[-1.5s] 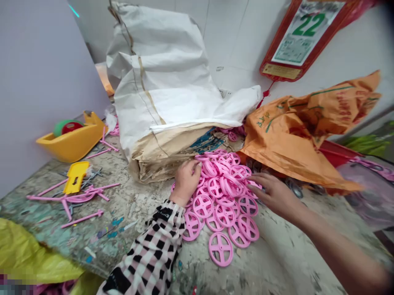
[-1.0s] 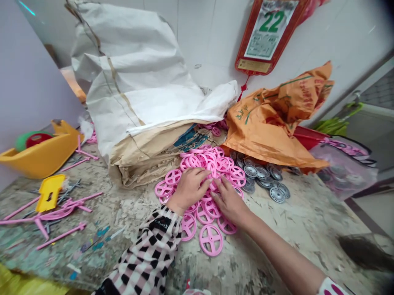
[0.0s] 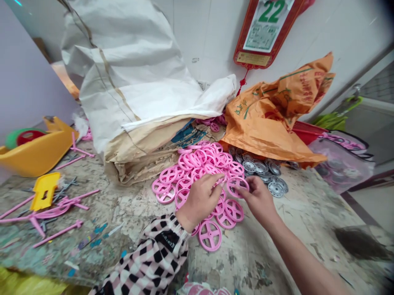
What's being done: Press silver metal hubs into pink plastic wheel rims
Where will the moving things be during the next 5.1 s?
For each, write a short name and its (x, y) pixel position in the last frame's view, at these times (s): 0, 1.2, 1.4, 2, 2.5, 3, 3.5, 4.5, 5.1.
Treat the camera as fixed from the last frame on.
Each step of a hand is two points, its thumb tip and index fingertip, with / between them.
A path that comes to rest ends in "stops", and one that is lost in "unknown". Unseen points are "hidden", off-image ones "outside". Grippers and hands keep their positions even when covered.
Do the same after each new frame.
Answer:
pink plastic wheel rim: (237, 188) (214, 182) (210, 182) (211, 186) (214, 180) (220, 181) (217, 182) hidden (250, 248)
silver metal hub: hidden (222, 178) (219, 179) (223, 186) (228, 179) (220, 181) (217, 183) hidden (251, 247)
left hand: (222, 185)/(226, 176) (208, 172)/(217, 176) (204, 172)/(216, 176) (208, 176)/(220, 171) (212, 170)/(211, 174) (216, 175)/(217, 179) (218, 180)/(216, 178) (228, 193)/(229, 188) (230, 198)/(229, 198)
right hand: (234, 185)/(242, 185) (219, 196)/(220, 176) (224, 192)/(219, 177) (225, 185)/(226, 174) (236, 180)/(242, 179) (224, 183)/(227, 172) (222, 183)/(223, 176) (217, 250)/(216, 249) (254, 188)/(252, 187)

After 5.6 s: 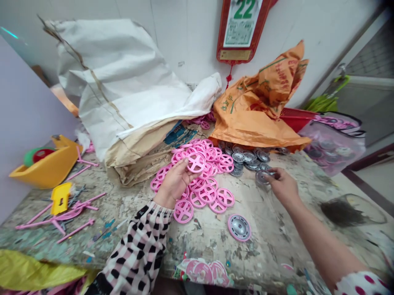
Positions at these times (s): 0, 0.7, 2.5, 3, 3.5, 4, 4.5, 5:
pink plastic wheel rim: (239, 228) (239, 228) (239, 228) (239, 275) hidden hidden hidden hidden
silver metal hub: (239, 227) (239, 227) (239, 227) (240, 274) hidden hidden hidden hidden
pink plastic wheel rim: (196, 162) (241, 237) hidden hidden hidden hidden hidden hidden
silver metal hub: (264, 178) outside hidden hidden hidden hidden hidden hidden
pile of silver metal hubs: (248, 159) (248, 159) (248, 159) (248, 159) (248, 159) (245, 158) (251, 167) (254, 175)
left hand: (190, 160)/(193, 160) (252, 240)/(240, 228) outside outside (187, 223)/(183, 204) stops
right hand: (262, 174)/(265, 172) (245, 237)/(240, 221) outside (239, 289)/(228, 255) outside/(234, 282) (227, 151)/(230, 145) (225, 160)/(225, 154) unknown

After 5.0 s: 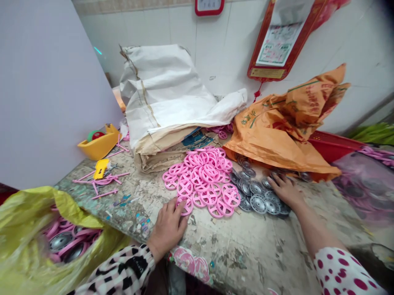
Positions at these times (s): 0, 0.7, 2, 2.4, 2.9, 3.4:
pink plastic wheel rim: (185, 205) (187, 213) (208, 268) outside hidden hidden
silver metal hub: hidden (234, 229) (208, 271) outside hidden hidden
pink plastic wheel rim: hidden hidden (181, 211) (181, 211) (185, 211) (198, 243)
pile of silver metal hubs: (262, 193) (263, 209) stops
left hand: (185, 216)/(186, 201) (186, 221)/(186, 204) (210, 267)/(211, 257) (194, 245)/(197, 234) (185, 216)/(186, 215) (194, 228)/(193, 226)

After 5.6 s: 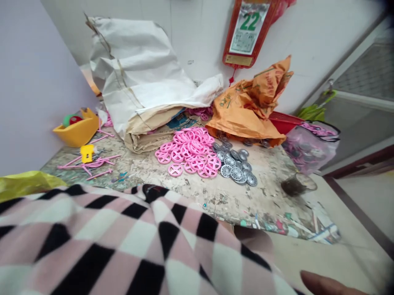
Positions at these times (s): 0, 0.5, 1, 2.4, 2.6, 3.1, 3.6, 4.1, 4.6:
pink plastic wheel rim: (175, 170) (175, 170) (175, 170) (186, 185) (192, 187) (196, 192) hidden hidden hidden
silver metal hub: (226, 170) (226, 170) (226, 170) (196, 185) (197, 186) (196, 193) hidden hidden hidden
pink plastic wheel rim: hidden hidden hidden (190, 166) (190, 166) (190, 166) (190, 166) (187, 167) (185, 179)
silver metal hub: hidden hidden hidden (225, 172) (225, 172) (225, 172) (225, 172) (224, 172) (218, 177)

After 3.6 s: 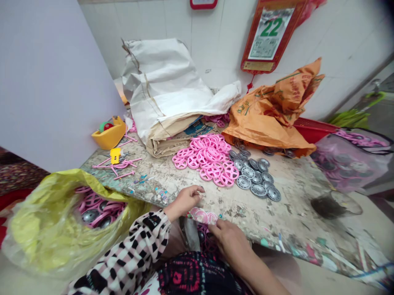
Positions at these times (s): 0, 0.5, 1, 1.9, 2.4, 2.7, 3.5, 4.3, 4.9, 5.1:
pink plastic wheel rim: (207, 174) (204, 174) (202, 186) (219, 200) hidden hidden hidden hidden hidden hidden
silver metal hub: (244, 182) (243, 181) (237, 187) (219, 202) hidden hidden hidden hidden hidden hidden
pink plastic wheel rim: hidden hidden hidden (229, 179) (229, 179) (228, 180) (209, 195) (212, 196) (217, 207) (217, 237)
silver metal hub: hidden hidden hidden hidden hidden hidden (249, 176) (212, 196) (216, 210) (217, 240)
left hand: (203, 198)/(205, 193) (204, 181)/(205, 180) (199, 182)/(197, 184) (220, 198)/(212, 195) (207, 197)/(204, 193) (206, 197)/(203, 195) (208, 195)/(204, 192) (212, 197)/(208, 191) (215, 219)/(215, 205) (214, 214)/(211, 203)
right hand: (215, 235)/(210, 233) (241, 185)/(245, 177) (248, 187)/(246, 177) (220, 198)/(218, 194) (222, 211)/(219, 205) (227, 187)/(227, 188) (248, 175)/(251, 170) (219, 200)/(216, 191) (216, 209)/(216, 204) (218, 234)/(213, 228)

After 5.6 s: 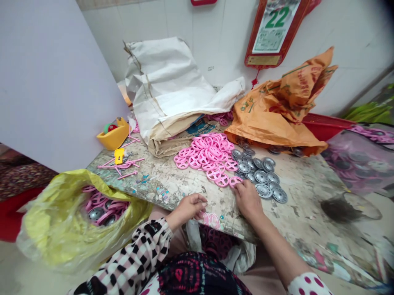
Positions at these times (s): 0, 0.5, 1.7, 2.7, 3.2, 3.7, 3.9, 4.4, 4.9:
pink plastic wheel rim: (236, 182) (216, 202) (214, 233) hidden hidden hidden hidden hidden hidden
silver metal hub: (263, 191) (260, 189) (218, 237) hidden hidden hidden hidden hidden hidden
pink plastic wheel rim: (222, 180) (222, 180) (222, 180) (211, 201) (207, 196) (204, 193) (204, 192) (212, 203) (215, 247)
silver metal hub: (280, 195) (280, 195) (280, 195) (278, 194) (278, 194) (267, 195) (231, 194) (211, 204) hidden
left hand: (210, 204)/(206, 202) (213, 201)/(211, 198) (211, 203)/(210, 193) (209, 197)/(207, 195) (202, 193)/(201, 191) (199, 191)/(197, 189) (200, 191)/(198, 190) (212, 201)/(207, 198) (203, 194)/(200, 190)
right hand: (235, 188)/(234, 189) (257, 196)/(252, 187) (219, 231)/(215, 226) (266, 191)/(270, 185) (279, 193)/(287, 191) (269, 192)/(273, 190) (233, 191)/(235, 189) (215, 204)/(217, 194) (224, 245)/(214, 244)

